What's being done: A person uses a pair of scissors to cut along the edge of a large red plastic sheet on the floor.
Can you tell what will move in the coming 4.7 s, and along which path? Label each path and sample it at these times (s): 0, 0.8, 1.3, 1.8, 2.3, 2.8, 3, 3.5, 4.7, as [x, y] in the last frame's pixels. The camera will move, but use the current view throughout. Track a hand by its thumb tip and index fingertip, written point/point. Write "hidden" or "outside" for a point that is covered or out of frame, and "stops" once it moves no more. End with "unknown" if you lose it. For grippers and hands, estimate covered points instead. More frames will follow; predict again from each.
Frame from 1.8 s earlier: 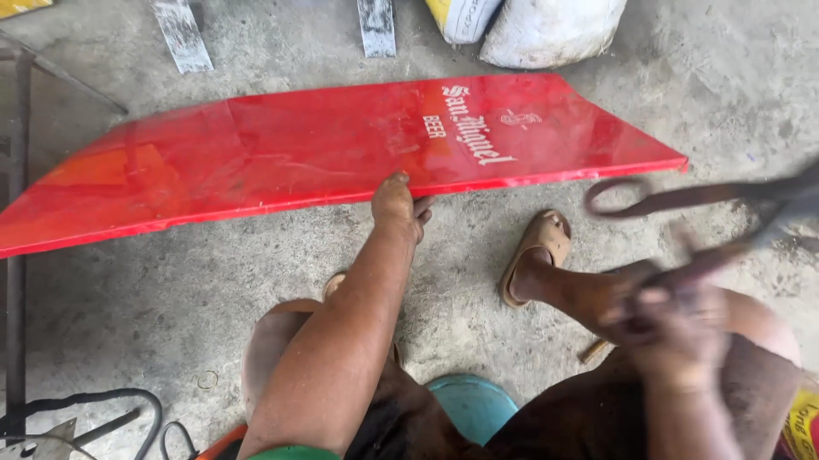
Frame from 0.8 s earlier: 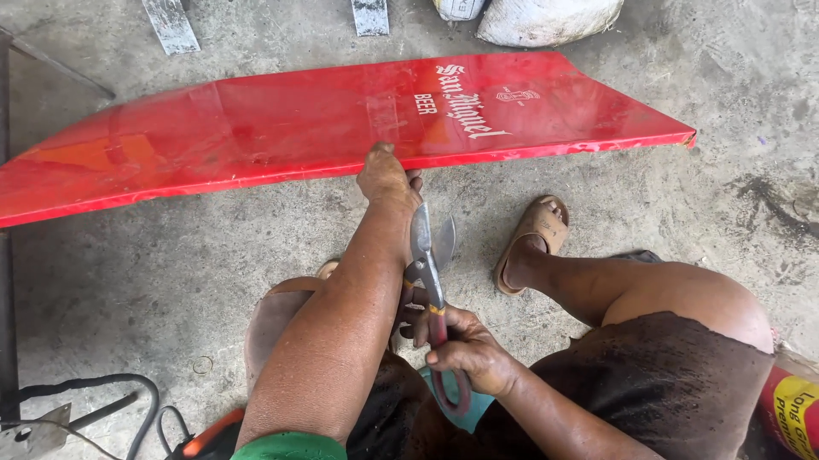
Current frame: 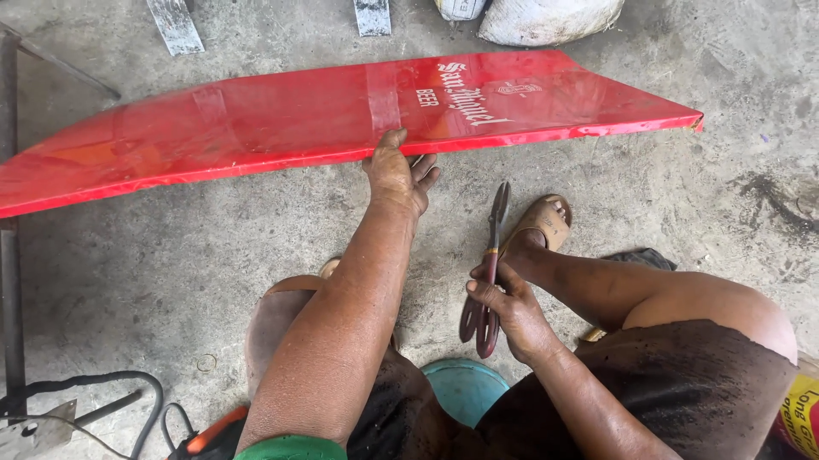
red San Miguel Beer sheet: [330, 118] [336, 125] [342, 125] [340, 123] [342, 119] [345, 118] [346, 119] [349, 121] [345, 127]
large scissors with maroon handles: [489, 270] [484, 265] [457, 277] [457, 273] [454, 262] [474, 248] [470, 246] [469, 241] [466, 258]
left hand: [402, 130]/[381, 142] [407, 150]/[397, 163] [417, 168]/[404, 173] [410, 164]/[396, 167] [404, 148]/[397, 154] [416, 146]/[389, 159] [417, 145]/[391, 157] [419, 147]/[392, 161] [435, 186]/[423, 193]
right hand: [472, 288]/[477, 276] [459, 297]/[468, 278] [449, 322]/[440, 284] [501, 281]/[468, 287] [461, 300]/[446, 279] [469, 279]/[467, 245] [467, 277]/[470, 238] [468, 270]/[469, 232] [453, 288]/[465, 249]

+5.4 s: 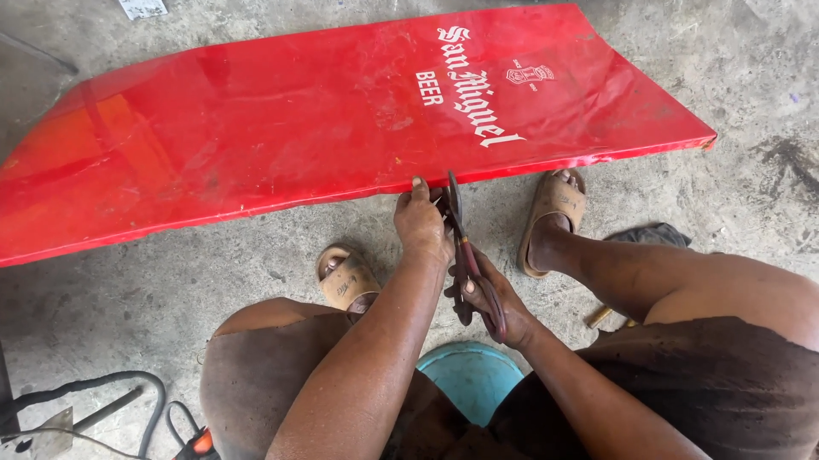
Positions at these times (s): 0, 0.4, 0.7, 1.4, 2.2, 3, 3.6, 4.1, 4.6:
red San Miguel Beer sheet: [338, 116] [337, 119] [339, 121] [344, 120] [331, 113] [322, 112] [325, 112] [317, 97] [319, 105]
large scissors with maroon handles: [468, 254] [465, 259] [464, 261] [466, 259] [463, 259] [458, 250] [456, 240] [456, 224] [458, 227]
left hand: [415, 186]/[421, 191] [414, 187]/[419, 193] [413, 189]/[420, 193] [415, 184]/[430, 191] [478, 200]/[454, 207] [458, 201]/[453, 204] [462, 193]/[457, 200] [470, 203]/[449, 187] [466, 200]/[450, 185]
right hand: [465, 279]/[459, 247] [457, 289]/[461, 247] [456, 293]/[462, 250] [457, 296]/[463, 247] [445, 287]/[453, 248] [463, 287]/[467, 273] [459, 293]/[461, 253] [455, 287]/[463, 244] [455, 291]/[464, 247]

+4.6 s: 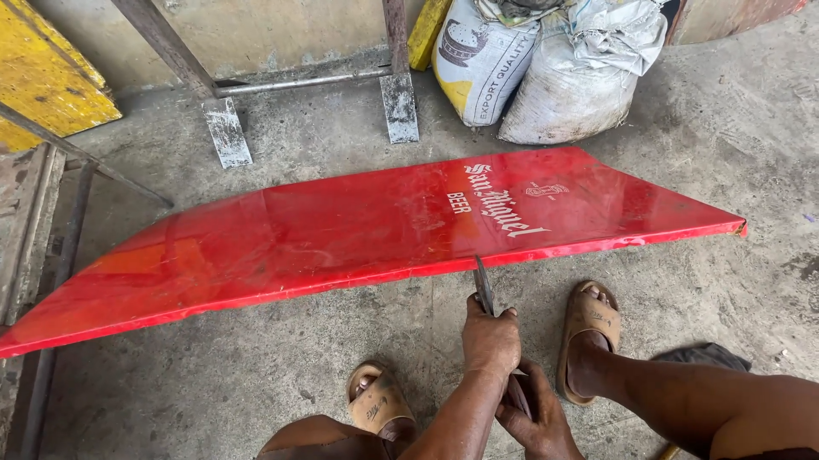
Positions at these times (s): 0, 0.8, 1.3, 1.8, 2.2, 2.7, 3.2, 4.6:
red San Miguel Beer sheet: [379, 230] [379, 230] [380, 233] [378, 236] [378, 239] [376, 248] [379, 252] [379, 254]
large scissors with maroon handles: [500, 342] [497, 349] [497, 349] [499, 351] [497, 362] [496, 383] [503, 396] [495, 394]
left hand: [507, 316]/[491, 302] [503, 325]/[488, 311] [505, 327]/[484, 316] [516, 330]/[506, 331] [509, 344]/[505, 346] [505, 360]/[502, 364] [444, 315]/[456, 320] [499, 368]/[483, 361]
right hand: [500, 412]/[505, 363] [498, 417]/[499, 371] [499, 414]/[496, 375] [499, 417]/[497, 377] [504, 429]/[502, 397] [500, 440]/[505, 419] [532, 414]/[511, 416] [490, 424]/[495, 405]

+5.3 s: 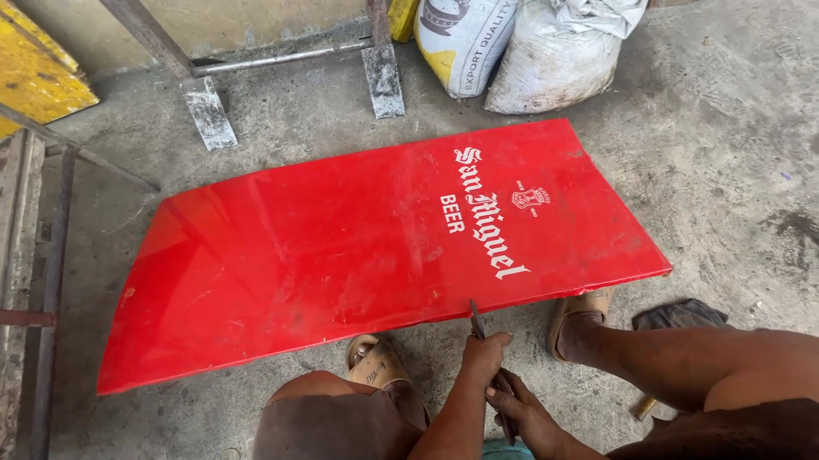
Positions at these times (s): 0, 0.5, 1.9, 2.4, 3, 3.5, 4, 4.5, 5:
left hand: [506, 336]/[493, 344] [501, 341]/[494, 337] [433, 308]/[434, 306] [447, 301]/[458, 316] [503, 350]/[500, 352] [501, 340]/[494, 345] [444, 307]/[460, 318] [435, 309]/[447, 309] [448, 307]/[460, 319]
right hand: [494, 393]/[491, 373] [495, 416]/[503, 369] [499, 390]/[498, 377] [491, 370]/[492, 374] [510, 369]/[495, 386] [501, 373]/[493, 379] [512, 365]/[499, 378] [499, 367]/[493, 373] [490, 376]/[495, 382]

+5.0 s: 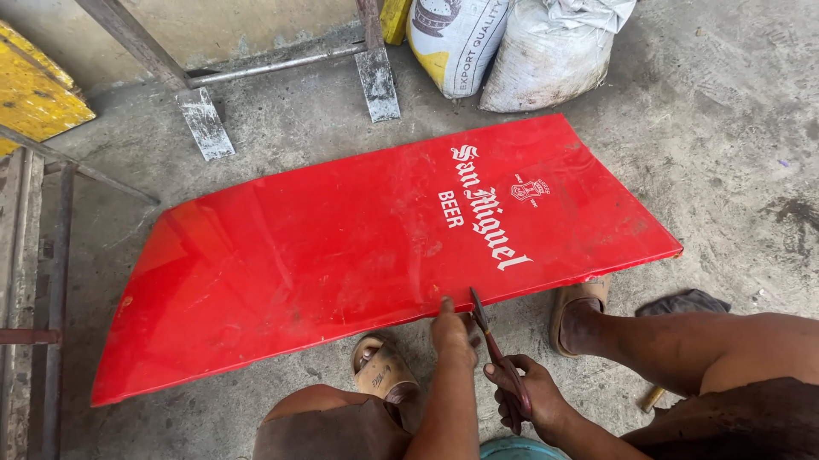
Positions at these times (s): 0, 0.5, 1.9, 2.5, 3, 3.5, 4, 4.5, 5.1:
large scissors with maroon handles: [496, 355] [496, 361] [507, 346] [513, 340] [514, 346] [510, 340] [506, 339] [505, 338] [508, 344]
left hand: [448, 299]/[460, 311] [496, 346]/[485, 336] [453, 268]/[451, 260] [421, 287]/[427, 279] [453, 293]/[431, 301] [455, 280]/[458, 284] [444, 276]/[455, 274] [448, 282]/[456, 275] [454, 284]/[456, 285]
right hand: [492, 366]/[496, 371] [517, 368]/[499, 380] [511, 342]/[508, 354] [525, 334]/[516, 350] [528, 338]/[515, 350] [525, 342]/[515, 355] [535, 362]/[514, 347] [507, 356]/[502, 356] [506, 360]/[504, 364]

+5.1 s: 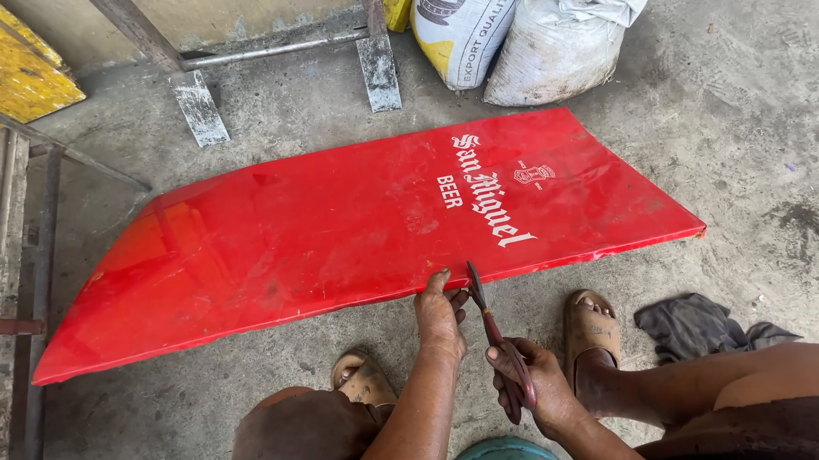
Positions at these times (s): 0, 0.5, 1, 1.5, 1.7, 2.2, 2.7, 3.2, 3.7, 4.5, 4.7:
left hand: [443, 274]/[445, 277] [446, 274]/[442, 280] [449, 275]/[443, 281] [485, 299]/[478, 315] [510, 323]/[501, 332] [504, 330]/[500, 332] [503, 333]/[500, 334] stops

